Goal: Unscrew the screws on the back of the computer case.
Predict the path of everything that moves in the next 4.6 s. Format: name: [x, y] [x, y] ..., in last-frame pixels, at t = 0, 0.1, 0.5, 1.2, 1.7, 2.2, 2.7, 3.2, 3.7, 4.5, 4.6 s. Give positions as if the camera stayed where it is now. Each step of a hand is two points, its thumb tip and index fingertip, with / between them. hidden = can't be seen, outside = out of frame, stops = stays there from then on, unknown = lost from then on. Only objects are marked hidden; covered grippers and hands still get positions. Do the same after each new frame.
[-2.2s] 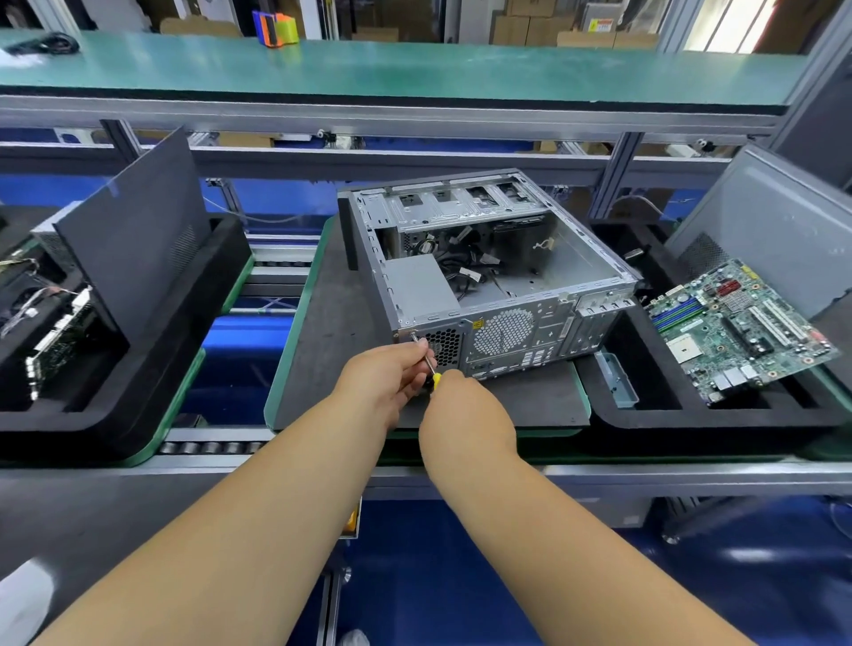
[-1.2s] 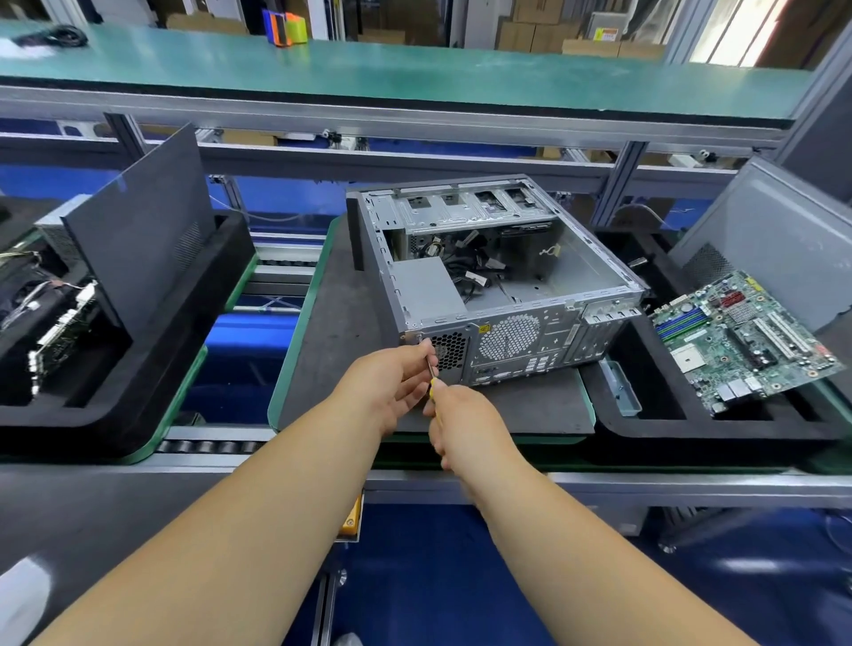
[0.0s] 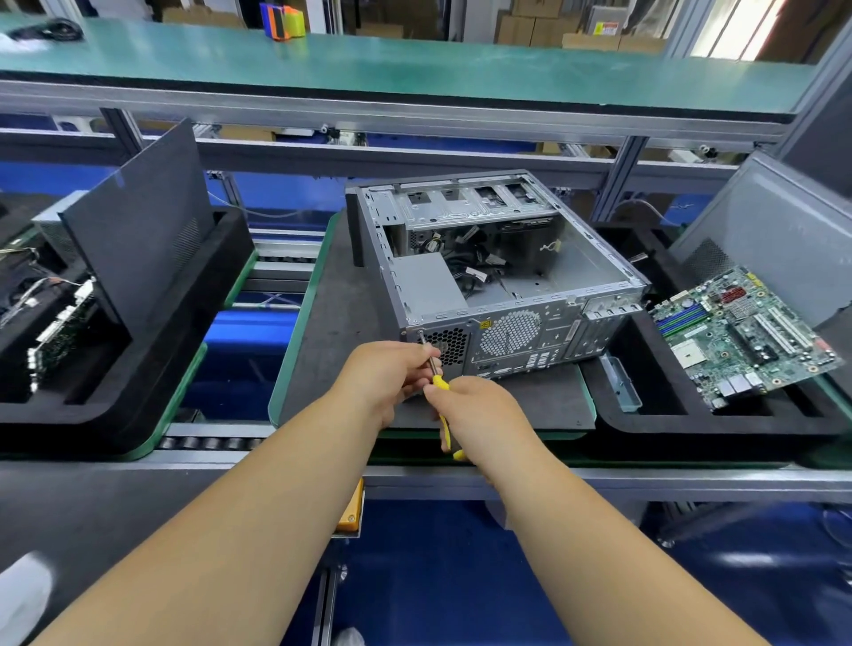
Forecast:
yellow and black screwdriver: [441, 386] [441, 384] [437, 386] [445, 400] [448, 406] [453, 404] [444, 400] stops
left hand: [427, 349]/[439, 352] [427, 351]/[440, 352] [439, 348]/[439, 359] [436, 343]/[440, 357] [436, 351]/[438, 357] [430, 350]/[443, 354] [435, 349]/[435, 363] [413, 352]/[438, 343] [412, 344]/[439, 340] stops
right hand: [429, 384]/[433, 420] [432, 388]/[450, 412] [421, 381]/[438, 410] [438, 384]/[441, 403] [438, 373]/[435, 401] [433, 387]/[433, 401] [449, 376]/[417, 405] [441, 381]/[419, 397] [439, 376]/[416, 400] [432, 386]/[419, 407] [438, 389]/[416, 406]

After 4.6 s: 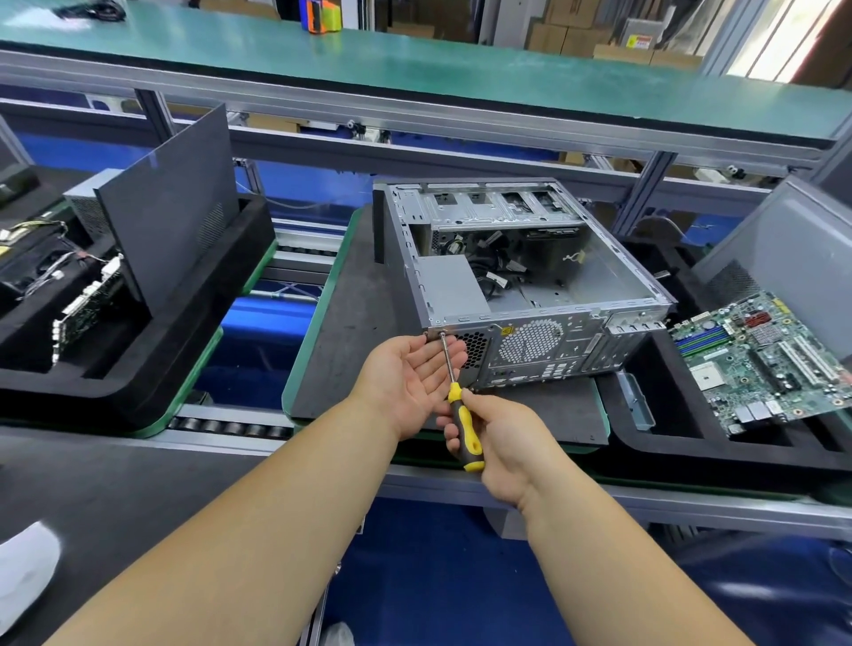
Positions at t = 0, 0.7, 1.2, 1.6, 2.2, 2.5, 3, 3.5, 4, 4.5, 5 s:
yellow and black screwdriver: [458, 406] [465, 390] [466, 401] [460, 395] [461, 396] [459, 404] [461, 410] stops
left hand: [430, 343]/[458, 342] [440, 338]/[459, 343] [450, 339]/[457, 344] [431, 348]/[455, 344] [440, 344]/[456, 344] stops
right hand: [456, 392]/[433, 407] [451, 389]/[470, 407] [463, 387]/[434, 400] [442, 395]/[438, 404] [444, 394]/[441, 402] [457, 390]/[431, 405] [445, 387]/[438, 404] [441, 383]/[447, 396] [449, 392]/[439, 404] [453, 391]/[433, 405] [451, 387]/[442, 394]

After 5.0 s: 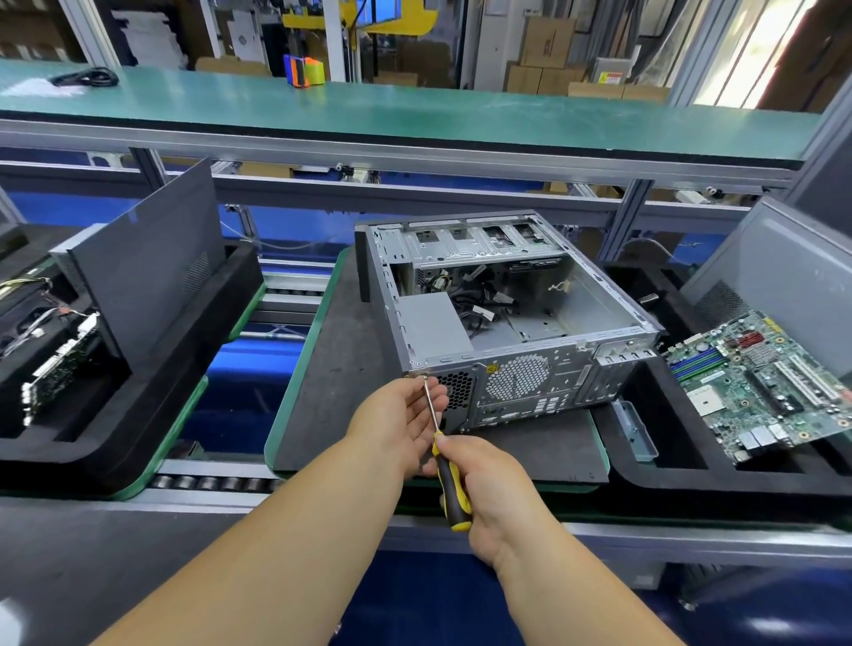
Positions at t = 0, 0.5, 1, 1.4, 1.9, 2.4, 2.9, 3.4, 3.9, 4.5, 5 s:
yellow and black screwdriver: [443, 459] [448, 456] [446, 455] [447, 457] [449, 440] [453, 441] [472, 432] [551, 408] [720, 408] [650, 427] [535, 465]
left hand: [429, 384]/[443, 386] [431, 373]/[443, 383] [424, 382]/[434, 386] [417, 397]/[436, 386] [429, 388]/[442, 385] [429, 377]/[443, 381] [426, 383]/[441, 386] [513, 412]/[528, 420] [563, 402]/[578, 415] [539, 408]/[563, 405] [471, 376]/[485, 352]
right hand: [435, 433]/[426, 440] [424, 431]/[427, 438] [438, 436]/[422, 449] [431, 442]/[417, 462] [425, 439]/[430, 454] [425, 443]/[435, 453] [459, 430]/[451, 443] [515, 412]/[512, 413] [683, 410]/[680, 400] [625, 429]/[619, 430] [525, 478]/[524, 477]

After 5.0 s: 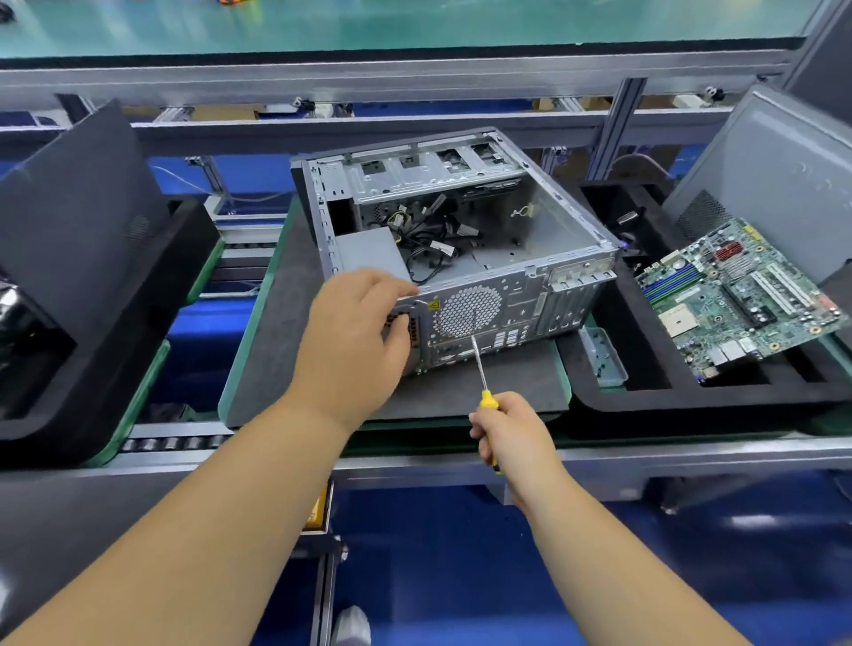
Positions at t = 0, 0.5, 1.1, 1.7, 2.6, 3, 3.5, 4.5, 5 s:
yellow and black screwdriver: [487, 400] [461, 432] [444, 454] [441, 479] [439, 490] [441, 490] [432, 487] [432, 494] [435, 506]
open grey computer case: [453, 249] [453, 250] [455, 272] [457, 289] stops
left hand: [400, 314]/[413, 287] [420, 293]/[423, 289] [403, 326]/[417, 316] [420, 351]/[431, 324] [408, 442]/[419, 436] [413, 431]/[424, 434] stops
right hand: [477, 414]/[476, 413] [461, 450]/[459, 449] [445, 473]/[447, 471] [443, 496]/[446, 494] [435, 499]/[435, 498] [435, 494]/[430, 499] [424, 491]/[433, 495] [415, 484]/[423, 494] [421, 479]/[410, 500]

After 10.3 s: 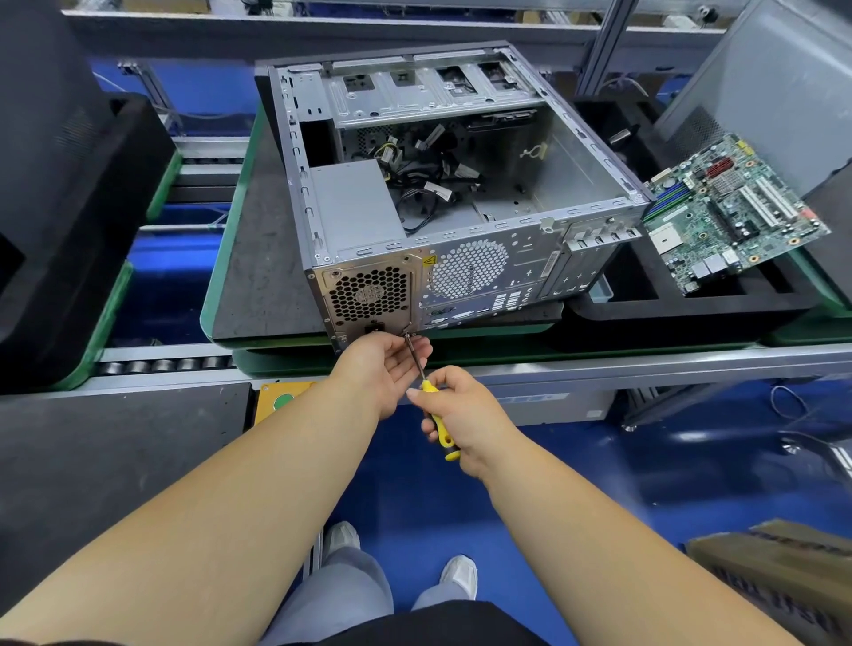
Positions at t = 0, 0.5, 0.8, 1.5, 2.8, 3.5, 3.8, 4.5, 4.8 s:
yellow and black screwdriver: [431, 394] [432, 404] [432, 392] [435, 403] [711, 238] [626, 272] [496, 332] [360, 410] [360, 405]
small silver screw: [406, 332] [406, 331] [406, 331] hidden [650, 244] hidden hidden hidden hidden
left hand: [401, 347]/[421, 342] [403, 346]/[423, 343] [403, 345]/[423, 343] [406, 343]/[420, 344] [599, 292]/[607, 301] [538, 305]/[553, 313] [418, 346]/[437, 350] [315, 378]/[329, 370] [331, 359]/[344, 349]
right hand: [408, 388]/[419, 390] [421, 383]/[415, 397] [409, 387]/[423, 393] [426, 391]/[428, 402] [672, 234]/[679, 215] [594, 288]/[594, 270] [476, 356]/[468, 338] [352, 412]/[338, 399] [354, 395]/[336, 395]

